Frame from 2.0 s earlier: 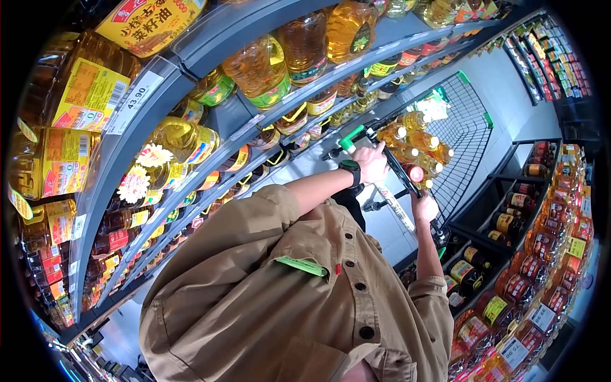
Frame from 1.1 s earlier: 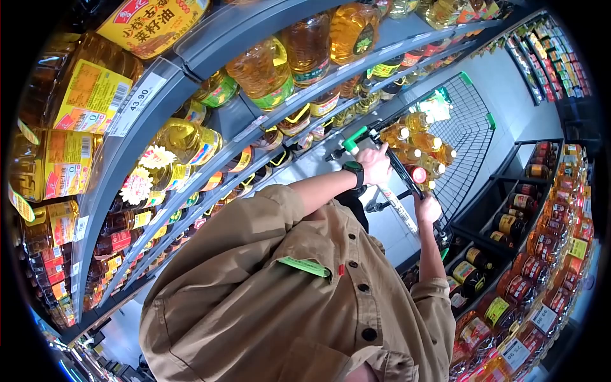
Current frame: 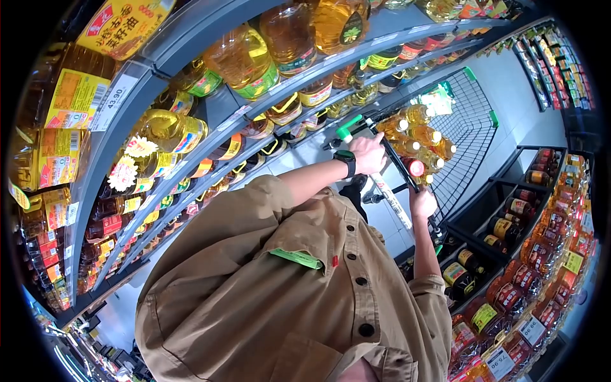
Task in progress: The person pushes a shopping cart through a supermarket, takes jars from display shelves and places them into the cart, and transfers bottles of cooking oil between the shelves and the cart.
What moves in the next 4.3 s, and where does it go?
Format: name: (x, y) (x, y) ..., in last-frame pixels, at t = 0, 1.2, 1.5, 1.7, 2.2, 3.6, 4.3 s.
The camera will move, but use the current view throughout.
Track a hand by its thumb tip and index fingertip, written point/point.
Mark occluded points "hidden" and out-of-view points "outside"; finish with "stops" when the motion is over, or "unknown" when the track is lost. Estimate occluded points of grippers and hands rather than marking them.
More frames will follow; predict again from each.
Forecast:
wire shopping cart with green trim: (435, 148) (463, 147) (466, 148) (464, 148) (462, 138) (460, 124) (464, 124)
left hand: (382, 160)/(373, 155) (408, 160)/(403, 154) (410, 161)/(406, 155) (409, 159)/(408, 154) (412, 152)/(406, 146) (416, 141)/(409, 133) (422, 136)/(415, 131)
right hand: (410, 188)/(418, 189) (436, 190)/(438, 190) (439, 191)/(439, 191) (439, 191)/(438, 190) (436, 186)/(438, 185) (438, 172)/(442, 172) (441, 173)/(444, 173)

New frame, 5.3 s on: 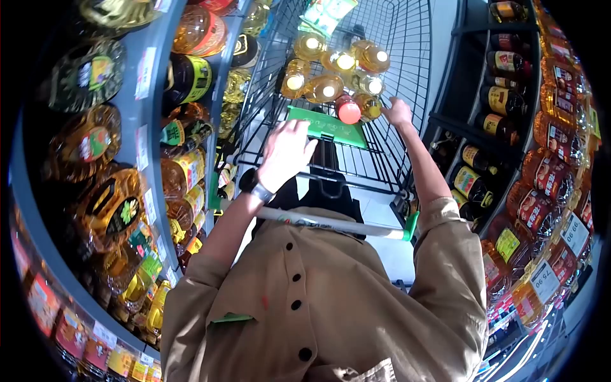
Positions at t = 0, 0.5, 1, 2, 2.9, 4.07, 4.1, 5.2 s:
large pale yellow oil bottle: (367, 83) (365, 87) (364, 85) (366, 98) (99, 184) (95, 148) (95, 148) (95, 93)
left hand: (313, 140)/(307, 124) (355, 104)/(349, 95) (357, 101)/(349, 79) (363, 132)/(357, 91) (123, 193)/(78, 207) (93, 168)/(89, 163) (93, 168)/(90, 164) (104, 98)/(84, 119)
right hand: (380, 108)/(389, 101) (377, 91)/(381, 86) (378, 94)/(381, 88) (400, 100)/(388, 89) (80, 157)/(75, 160) (90, 122)/(93, 117) (89, 122)/(93, 117) (110, 64)/(114, 50)

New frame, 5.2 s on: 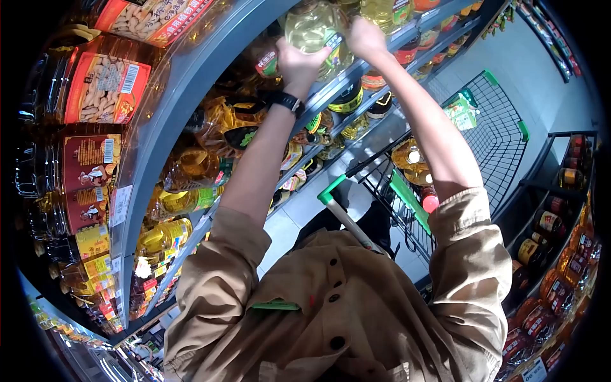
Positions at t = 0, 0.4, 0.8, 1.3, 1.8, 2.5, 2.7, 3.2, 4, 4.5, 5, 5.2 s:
large pale yellow oil bottle: (318, 36) (332, 20) (334, 18) (336, 22) (336, 30) stops
small amber oil bottle with dark cap: hidden hidden hidden hidden hidden (226, 119) (228, 119) (248, 142) (374, 242) (471, 225) (467, 195) (463, 191)
left hand: (328, 49)/(292, 41) (348, 37)/(304, 28) (349, 34)/(313, 24) (347, 35)/(310, 27) (313, 195)/(309, 180) (225, 142)/(187, 127) (228, 142)/(188, 126) (253, 162)/(217, 144) (361, 240)/(369, 205) (451, 228)/(468, 207) (456, 195)/(465, 184) (455, 190)/(462, 179)
right hand: (349, 34)/(354, 28) (341, 54)/(365, 25) (331, 57)/(366, 29) (326, 125)/(341, 96) (328, 195)/(329, 181) (238, 131)/(224, 95) (243, 132)/(224, 97) (262, 150)/(237, 119) (362, 269)/(406, 226) (459, 236)/(481, 216) (462, 204)/(474, 189) (457, 199)/(470, 185)

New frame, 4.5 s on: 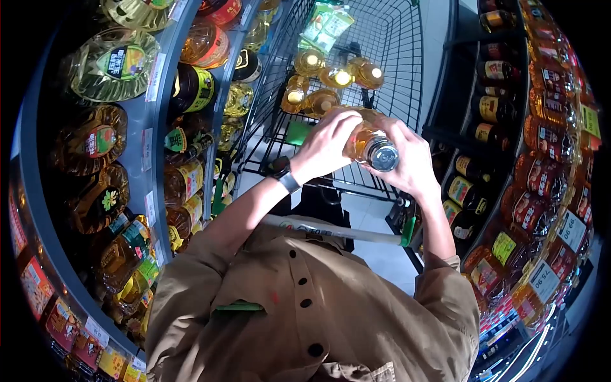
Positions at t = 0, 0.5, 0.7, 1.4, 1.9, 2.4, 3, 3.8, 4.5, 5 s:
wire shopping cart with green trim: (346, 91) (346, 91) (346, 91) (346, 91) (346, 91) (346, 91) (335, 83) (343, 59) (361, 30) (363, 18)
small amber oil bottle with dark cap: (368, 143) (365, 100) (362, 97) stops
left hand: (357, 155)/(359, 120) (358, 106)/(360, 88) (356, 100)/(356, 85) (355, 113)/(355, 92) (362, 116)/(362, 109) (318, 178)/(312, 153) (280, 172)/(274, 171) (281, 143)/(278, 141) (298, 98)/(296, 94) (302, 76)/(302, 74)
right hand: (366, 163)/(379, 122) (368, 112)/(372, 88) (362, 109)/(368, 85) (359, 107)/(363, 88) (367, 106)/(369, 88) (353, 170)/(361, 152) (358, 189)/(359, 180) (367, 163)/(371, 158) (389, 111)/(387, 110) (391, 86)/(389, 87)

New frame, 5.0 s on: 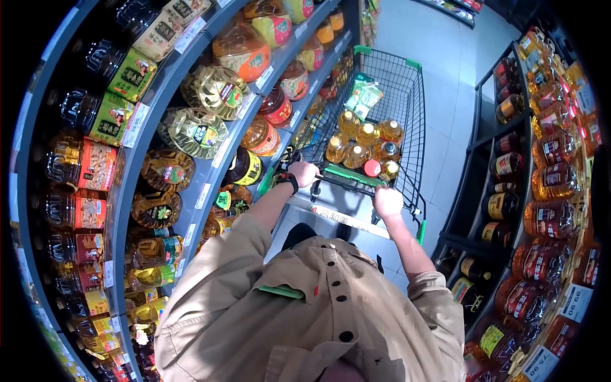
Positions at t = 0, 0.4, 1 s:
wire shopping cart with green trim: (370, 134) (373, 123) (376, 99)
left hand: (316, 178)/(317, 177) (319, 163)/(319, 162) (322, 130)/(324, 128)
right hand: (378, 191)/(379, 192) (380, 176)/(381, 178) (381, 148)/(383, 145)

